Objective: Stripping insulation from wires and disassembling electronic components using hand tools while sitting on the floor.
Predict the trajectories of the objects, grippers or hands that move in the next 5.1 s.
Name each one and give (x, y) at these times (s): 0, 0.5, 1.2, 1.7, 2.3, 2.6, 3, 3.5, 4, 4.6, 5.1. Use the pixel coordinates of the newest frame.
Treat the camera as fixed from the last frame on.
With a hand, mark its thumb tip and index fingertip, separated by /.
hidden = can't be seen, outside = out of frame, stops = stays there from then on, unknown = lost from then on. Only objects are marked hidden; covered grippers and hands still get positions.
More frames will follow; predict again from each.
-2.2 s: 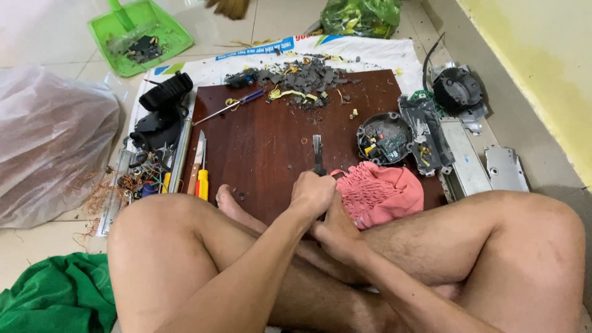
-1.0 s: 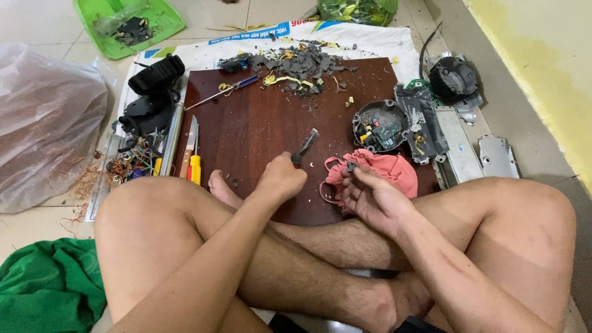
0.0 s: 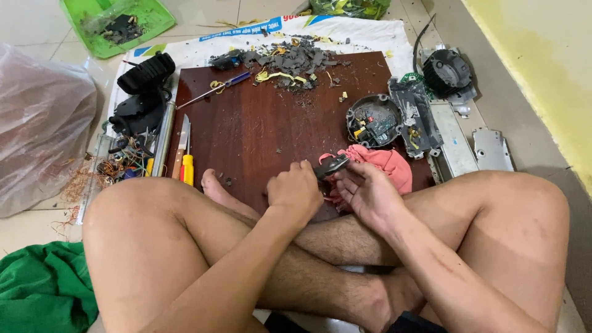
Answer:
red and black pliers: (317, 173) (310, 178) (310, 180) (311, 177) (314, 158) (311, 154) (317, 156) (309, 172) (303, 178) (273, 179) (273, 179)
small dark electronic component: (347, 161) (340, 174) (339, 177) (344, 169) (320, 123) (311, 118) (316, 121) (336, 158) (344, 170) (330, 175) (333, 176)
left hand: (313, 190)/(301, 178) (299, 187)/(298, 173) (300, 190)/(300, 174) (301, 187)/(298, 176) (332, 169)/(326, 172) (331, 159)/(320, 162) (332, 165)/(323, 171) (305, 184)/(296, 175) (294, 185)/(289, 172) (329, 183)/(326, 171) (331, 189)/(328, 186)
right hand: (352, 164)/(352, 163) (340, 177)/(342, 175) (337, 179)/(338, 177) (347, 160)/(339, 168) (294, 213)/(316, 169) (292, 207)/(322, 165) (297, 201)/(319, 175) (349, 161)/(336, 159) (349, 165)/(346, 168) (335, 172)/(336, 171) (334, 172)/(336, 173)

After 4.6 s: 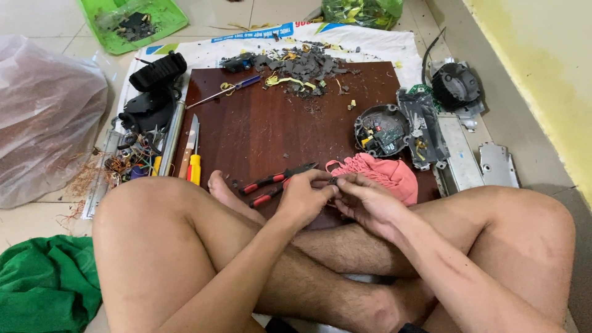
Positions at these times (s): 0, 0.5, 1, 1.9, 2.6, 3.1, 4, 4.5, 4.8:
wooden-handled knife: (190, 148) (190, 148) (190, 148) (190, 148) (190, 148) (190, 148) (199, 147) (227, 161) (290, 135)
yellow-handled screwdriver: (195, 157) (195, 157) (195, 157) (195, 157) (195, 157) (195, 157) (214, 146) (257, 175) (257, 175)
left hand: (331, 190)/(329, 178) (334, 195)/(331, 192) (327, 189)/(325, 172) (316, 181)/(318, 183) (325, 191)/(329, 182) (323, 188)/(326, 183) (213, 165)/(194, 162) (226, 170)/(215, 160) (286, 145)/(281, 134)

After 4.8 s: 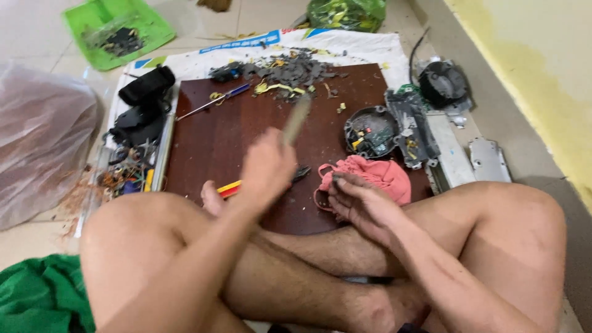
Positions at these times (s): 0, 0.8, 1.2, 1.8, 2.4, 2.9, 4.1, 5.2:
wooden-handled knife: (284, 142) (336, 185) (331, 186) (330, 185) stops
left hand: (282, 151)/(277, 140) (330, 188)/(336, 180) (326, 188)/(332, 180) stops

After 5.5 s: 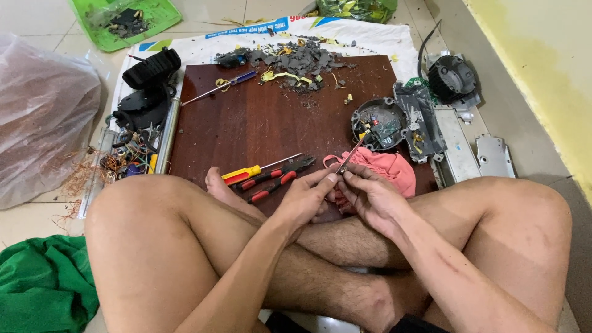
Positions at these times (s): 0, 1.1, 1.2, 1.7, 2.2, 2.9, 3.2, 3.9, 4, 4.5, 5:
wooden-handled knife: (337, 173) (328, 168) (331, 170) (315, 170) (314, 172) (310, 176) (311, 175) (313, 171) (313, 172) (340, 177) (338, 175)
small dark electronic component: (343, 170) (341, 172) (342, 169) (333, 177) (335, 183) (332, 182) (335, 178) (333, 181) (333, 181) (344, 172) (345, 175)
left hand: (332, 178)/(336, 169) (324, 174)/(329, 167) (327, 176)/(332, 169) (337, 183)/(332, 170) (333, 190)/(330, 181) (331, 183)/(328, 190) (329, 176)/(328, 185) (328, 187)/(328, 182) (329, 185)/(329, 185) (336, 183)/(342, 173) (336, 182)/(340, 172)
right hand: (345, 175)/(346, 164) (345, 174)/(344, 166) (346, 171)/(344, 165) (341, 175)/(340, 176) (341, 173)/(341, 180) (338, 186)/(331, 176) (339, 181)/(339, 171) (337, 184)/(338, 175) (337, 183)/(339, 174) (344, 177)/(349, 166) (344, 179)/(349, 169)

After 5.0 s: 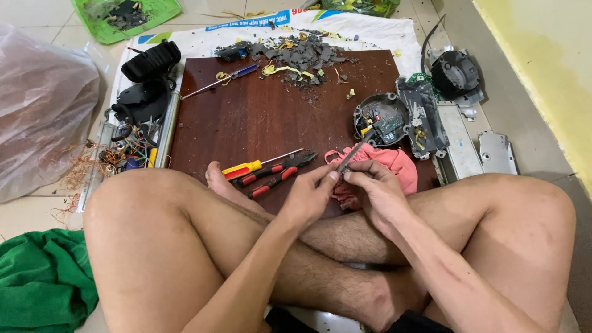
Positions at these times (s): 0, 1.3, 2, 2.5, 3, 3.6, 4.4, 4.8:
red and black pliers: (279, 173) (279, 173) (279, 173) (279, 173) (279, 173) (279, 173) (308, 165) (317, 171)
wooden-handled knife: (338, 171) (341, 173) (339, 173) (336, 173) (305, 148) (256, 146) stops
small dark electronic component: (345, 171) (345, 167) (341, 172) (343, 174) (338, 171) (340, 168) (350, 160) (348, 160)
left hand: (336, 178)/(340, 168) (341, 181)/(343, 165) (337, 181)/(339, 169) (337, 180)/(337, 169) (307, 153)/(308, 153) (282, 166)/(270, 156) (295, 191)/(303, 166) (300, 200)/(307, 166)
right hand: (344, 175)/(349, 164) (343, 177)/(348, 165) (343, 177)/(345, 170) (341, 178)/(341, 171) (342, 172)/(341, 170) (347, 170)/(343, 166) (356, 161)/(356, 157) (347, 162)/(352, 158)

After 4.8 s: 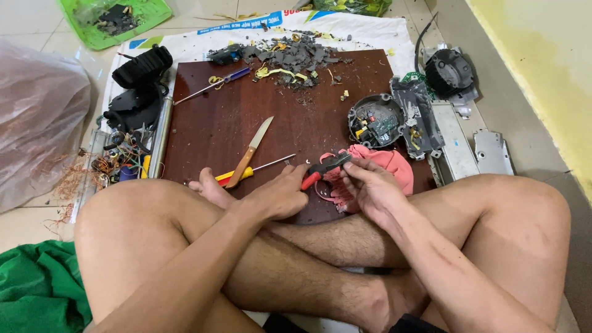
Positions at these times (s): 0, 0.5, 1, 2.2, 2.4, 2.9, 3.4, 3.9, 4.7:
red and black pliers: (313, 176) (313, 176) (318, 160) (318, 187) (315, 181) (282, 169) stops
small dark electronic component: (346, 162) (346, 161) (329, 124) (347, 161) (348, 163) (354, 167) (323, 167) (327, 177) (327, 180)
left hand: (298, 203)/(305, 168) (299, 204)/(303, 175) (331, 186)/(322, 175) (316, 207)/(314, 196) (318, 205)/(315, 200) (286, 178)/(272, 175) (297, 186)/(276, 171) (329, 183)/(325, 174) (318, 178)/(316, 174)
right hand: (345, 164)/(350, 159) (345, 165)/(349, 160) (300, 218)/(305, 183) (346, 165)/(348, 165) (349, 166)/(351, 164) (349, 170)/(348, 166) (320, 176)/(321, 167) (329, 187)/(331, 172) (337, 176)/(332, 178)

